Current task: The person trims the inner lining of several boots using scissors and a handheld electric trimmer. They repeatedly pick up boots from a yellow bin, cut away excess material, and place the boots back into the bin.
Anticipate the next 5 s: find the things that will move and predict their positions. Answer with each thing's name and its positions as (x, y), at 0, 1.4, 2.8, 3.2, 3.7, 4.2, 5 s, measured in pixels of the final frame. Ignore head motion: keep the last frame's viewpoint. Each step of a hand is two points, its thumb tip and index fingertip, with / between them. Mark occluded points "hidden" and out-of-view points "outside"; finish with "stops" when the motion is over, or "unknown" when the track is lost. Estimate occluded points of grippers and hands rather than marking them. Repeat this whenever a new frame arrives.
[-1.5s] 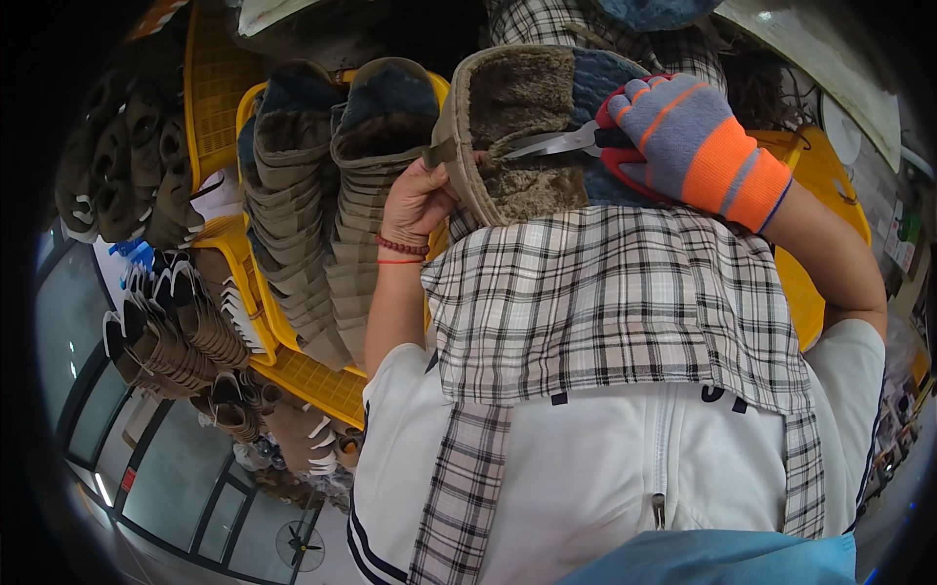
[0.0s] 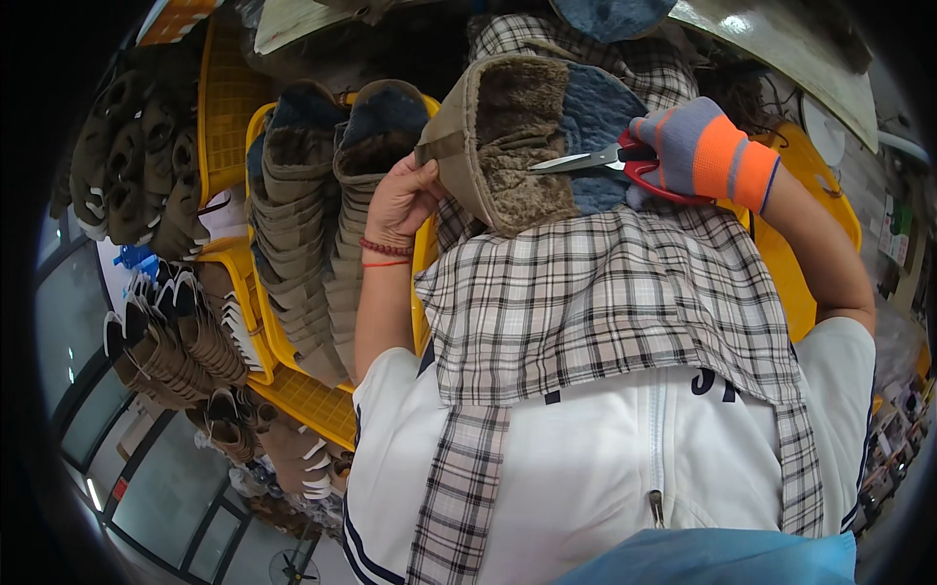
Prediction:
red-handled scissors: (615, 156) outside outside outside outside outside outside
brown fur-lined boot upper: (527, 142) (556, 109) stops
left hand: (428, 161)/(448, 142) outside outside outside unknown
right hand: (647, 167)/(644, 138) outside outside outside outside outside outside

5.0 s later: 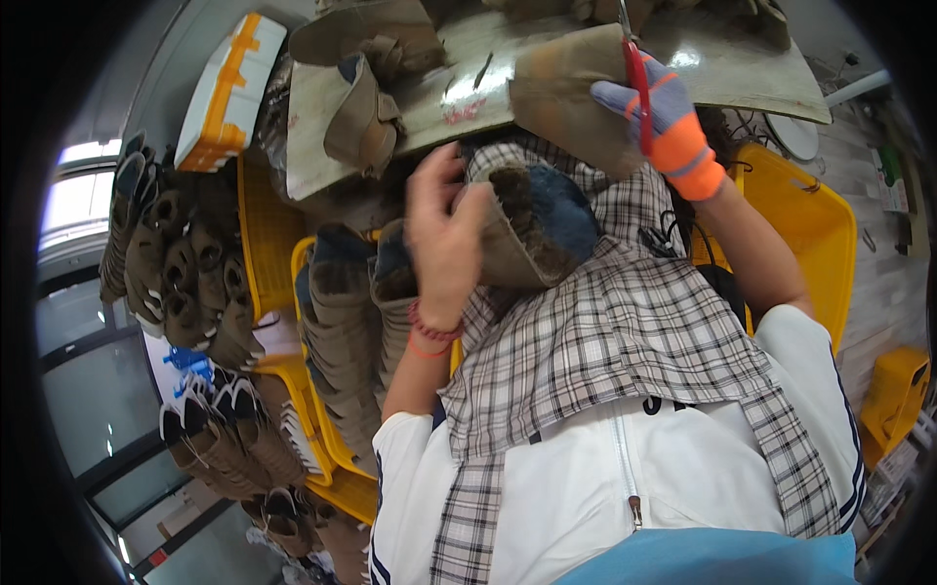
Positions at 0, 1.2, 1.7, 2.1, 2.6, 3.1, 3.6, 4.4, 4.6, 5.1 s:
red-handled scissors: (632, 56) (606, 177) (579, 176) (564, 186) (593, 166) (653, 157) (563, 132) (464, 210) (464, 228) (466, 238)
brown fur-lined boot upper: (530, 227) (556, 205) (552, 215) (555, 208) (560, 205) (552, 253) stops
brown fur-lined boot upper: (578, 97) (489, 233) (480, 230) (482, 231) (484, 238) (493, 235) stops
brown fur-lined boot upper: (362, 120) (362, 120) (362, 120) (362, 120) (362, 120) (352, 128) (385, 210) (428, 251) (435, 248) (441, 251)
left hand: (473, 190)/(453, 159) (446, 239)/(467, 225) (441, 240)/(461, 226) (445, 234)/(466, 219) (433, 235)/(461, 233) (357, 177)/(373, 156) (343, 302)/(342, 270) (376, 320)/(381, 283) (377, 317)/(384, 280) (379, 312)/(391, 288)
right hand: (588, 87)/(599, 75) (595, 198)/(610, 186) (605, 186)/(603, 154) (592, 177)/(591, 157) (618, 185)/(617, 146) (670, 173)/(673, 149) (595, 139)/(576, 106) (493, 196)/(487, 168) (493, 209)/(488, 181) (505, 217)/(486, 190)

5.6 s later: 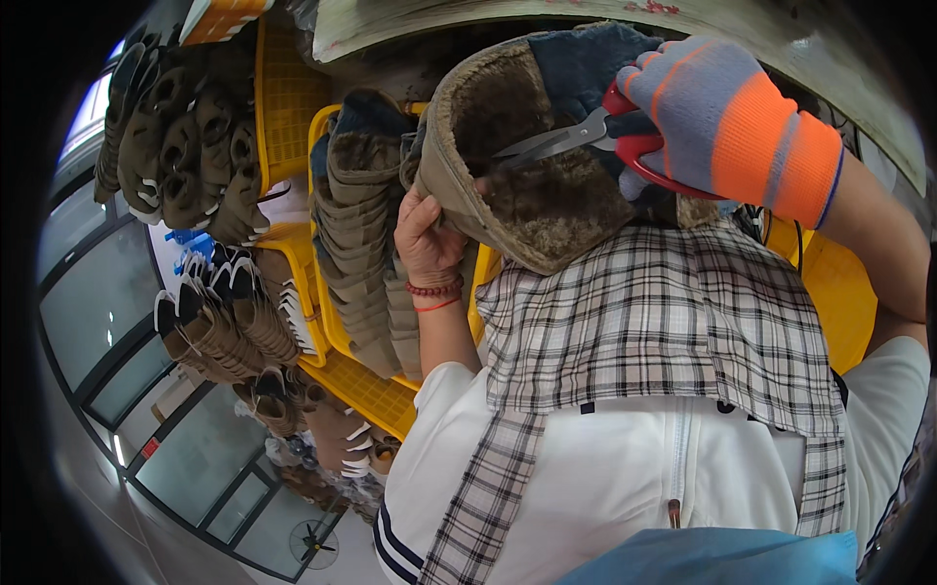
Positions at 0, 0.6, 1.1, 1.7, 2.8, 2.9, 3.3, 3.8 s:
red-handled scissors: (600, 129) (595, 137) (609, 140) (653, 101) (701, 99) (711, 114) (772, 126) (806, 128)
brown fur-lined boot upper: (700, 211) (700, 211) (700, 211) (700, 211) (700, 211) (700, 211) (721, 138) (719, 139)
brown fur-lined boot upper: (589, 142) (589, 142) (589, 142) (589, 142) (589, 142) (589, 142) (676, 136) (678, 134)
brown fur-lined boot upper: (530, 149) (533, 157) (539, 162) (527, 141) (627, 130) (625, 130) (612, 129) (612, 129)
brown fur-lined boot upper: outside outside outside outside outside outside outside (406, 10)
left hand: (426, 205)/(447, 161) (429, 203)/(446, 165) (430, 207)/(447, 167) (385, 199)/(414, 163) (559, 101)/(572, 94) (553, 84)/(544, 85) outside (357, 69)/(362, 46)
right hand: (648, 143)/(631, 92) (628, 194)/(703, 144) (640, 197)/(709, 141) (673, 151)/(676, 99) (670, 130)/(663, 99) (682, 137)/(677, 116) (767, 130)/(736, 133) (787, 138)/(781, 125)

